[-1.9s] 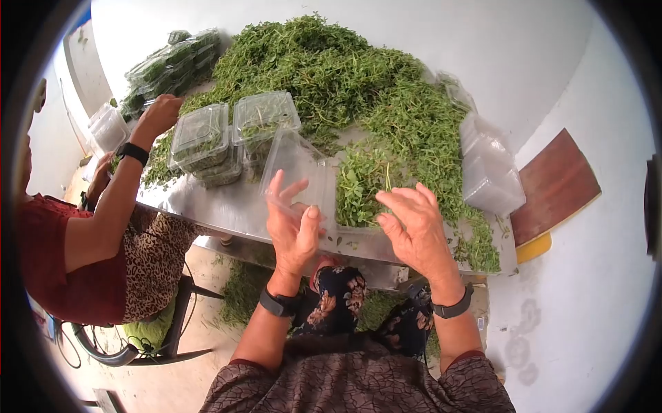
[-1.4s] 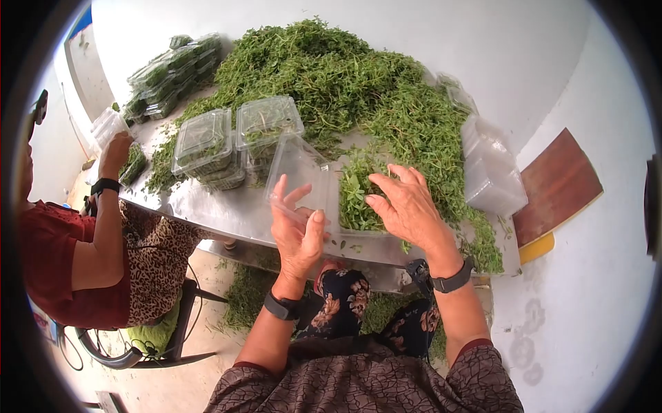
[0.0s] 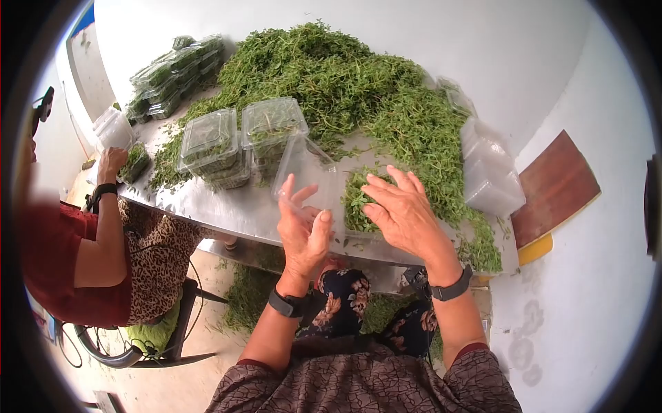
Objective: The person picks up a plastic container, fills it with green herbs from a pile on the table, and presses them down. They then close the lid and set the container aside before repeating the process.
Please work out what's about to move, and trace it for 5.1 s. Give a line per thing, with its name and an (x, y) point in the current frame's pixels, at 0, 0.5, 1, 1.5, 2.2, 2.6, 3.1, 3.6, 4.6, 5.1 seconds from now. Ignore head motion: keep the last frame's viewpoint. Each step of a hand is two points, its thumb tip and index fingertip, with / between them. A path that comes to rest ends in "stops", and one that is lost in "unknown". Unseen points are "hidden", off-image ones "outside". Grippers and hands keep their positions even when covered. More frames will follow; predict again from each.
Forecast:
clear plastic clamshell container: (339, 192) (346, 191) (352, 191) (350, 190) (350, 182) (340, 174) (349, 178) stops
left hand: (329, 209)/(289, 175) (328, 207)/(289, 174) (309, 201)/(276, 176) (316, 214)/(310, 211) (386, 218)/(365, 220) (390, 196)/(380, 175) (392, 209)/(385, 191) (401, 200)/(398, 186) (398, 205)/(392, 189) (394, 207)/(385, 203)
right hand: (365, 210)/(368, 191) (373, 230)/(373, 215) (402, 234)/(411, 207) (391, 240)/(402, 214) (388, 243)/(396, 228) (388, 244)/(395, 229) unknown

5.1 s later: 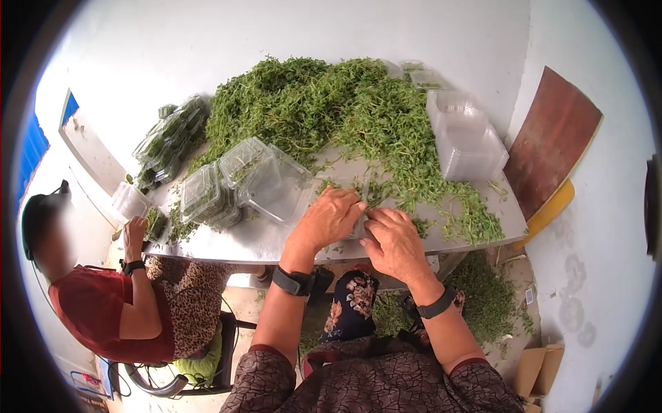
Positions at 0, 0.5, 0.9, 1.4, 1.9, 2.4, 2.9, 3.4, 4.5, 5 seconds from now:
left hand: (359, 205)/(354, 203) (357, 201)/(356, 187) (362, 201)/(360, 182) (360, 203)/(362, 185) (360, 203)/(361, 195) (330, 213)/(329, 198) (332, 223)/(334, 207) (334, 240)/(327, 227) (365, 290)/(363, 282) (367, 285)/(362, 284)

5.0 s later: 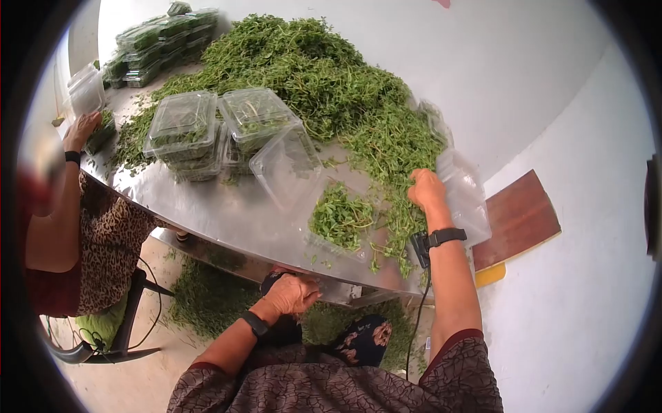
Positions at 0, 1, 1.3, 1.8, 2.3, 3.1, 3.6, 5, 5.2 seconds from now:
small bunch of green herbs: (412, 189) (400, 210) (419, 198) (376, 219) hidden hidden hidden hidden hidden
left hand: (317, 298)/(311, 294) (320, 295)/(314, 291) (322, 294)/(314, 291) (317, 293)/(311, 291) (334, 310)/(335, 304) (361, 247)/(340, 235) (376, 256)/(375, 223) (332, 294)/(338, 278) (336, 270)/(342, 241)
right hand: (408, 189)/(413, 180) (402, 212)/(406, 198) (420, 198)/(418, 190) (401, 207)/(404, 197) (393, 253)/(401, 245) (392, 261)/(398, 250) (392, 260)/(397, 249) (377, 214)/(374, 205) (359, 221)/(353, 213)

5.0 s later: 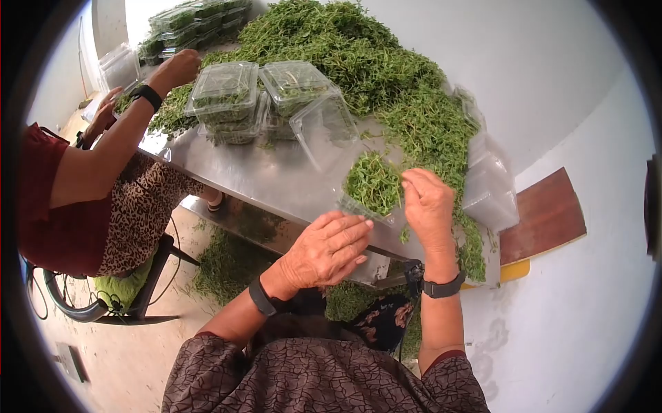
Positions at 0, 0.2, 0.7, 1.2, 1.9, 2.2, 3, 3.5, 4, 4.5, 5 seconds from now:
small bunch of green herbs: hidden hidden hidden hidden hidden hidden (433, 156) (383, 177) hidden hidden hidden
left hand: (359, 258)/(367, 241) (366, 231)/(374, 201) (379, 226)/(374, 201) (352, 295)/(338, 288) (346, 274)/(332, 273) (346, 273)/(333, 273) (349, 271)/(335, 271) (347, 269)/(334, 269) (347, 270)/(333, 269) (345, 272)/(332, 272) (381, 223)/(386, 192)
right hand: (409, 182)/(406, 173) (391, 188)/(386, 180) (433, 171)/(434, 157) (434, 155)/(440, 133) (446, 158)/(446, 149) (432, 178)/(445, 162) (434, 164)/(429, 148) (416, 186)/(409, 162) (386, 199)/(377, 186) (406, 191)/(395, 181) (406, 196)/(399, 183)

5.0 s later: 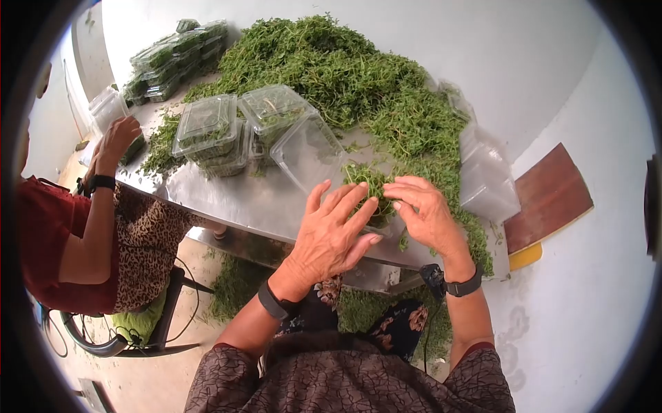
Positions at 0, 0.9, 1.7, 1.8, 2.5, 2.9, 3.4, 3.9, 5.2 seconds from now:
clear plastic clamshell container: (343, 173) (343, 173) (343, 173) (343, 173) (343, 173) (343, 173) (343, 173) (343, 173) (381, 192)
left hand: (373, 236)/(373, 205) (371, 232)/(367, 213) (360, 218)/(363, 198) (321, 206)/(345, 182) (374, 240)/(370, 214) (320, 222)/(320, 199) (336, 244)/(346, 223) (318, 225)/(315, 207) (359, 217)/(357, 203)
right hand: (397, 205)/(388, 192) (412, 184)/(408, 167) (398, 192)/(389, 173) (407, 190)/(399, 170) (394, 213)/(383, 203) (420, 206)/(417, 187) (405, 224)/(404, 204) (370, 246)/(375, 224) (402, 259)/(405, 254)

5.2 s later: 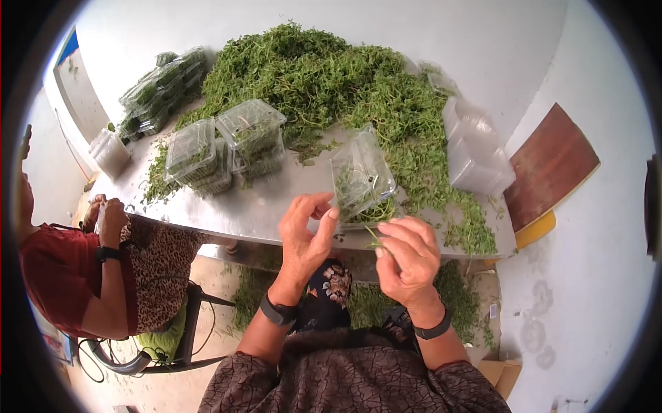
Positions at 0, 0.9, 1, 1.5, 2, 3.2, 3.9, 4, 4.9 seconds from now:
clear plastic clamshell container: (362, 184) (367, 194) (367, 194) (363, 219) (365, 194) (352, 193) (354, 194) (354, 194) (349, 190)
left hand: (334, 211)/(330, 198) (353, 223)/(341, 217) (348, 216)/(336, 211) (316, 205)/(316, 194) (343, 232)/(304, 184) (350, 224)/(321, 180) (348, 224)/(320, 183) (350, 226)/(322, 183) (316, 207)/(306, 182)
right hand: (382, 247)/(383, 241) (406, 204)/(401, 204) (408, 203)/(404, 202) (409, 210)/(402, 206) (406, 204)/(399, 206) (384, 224)/(378, 224) (383, 227)/(377, 228) (381, 226)/(377, 229) (408, 144)/(413, 129)

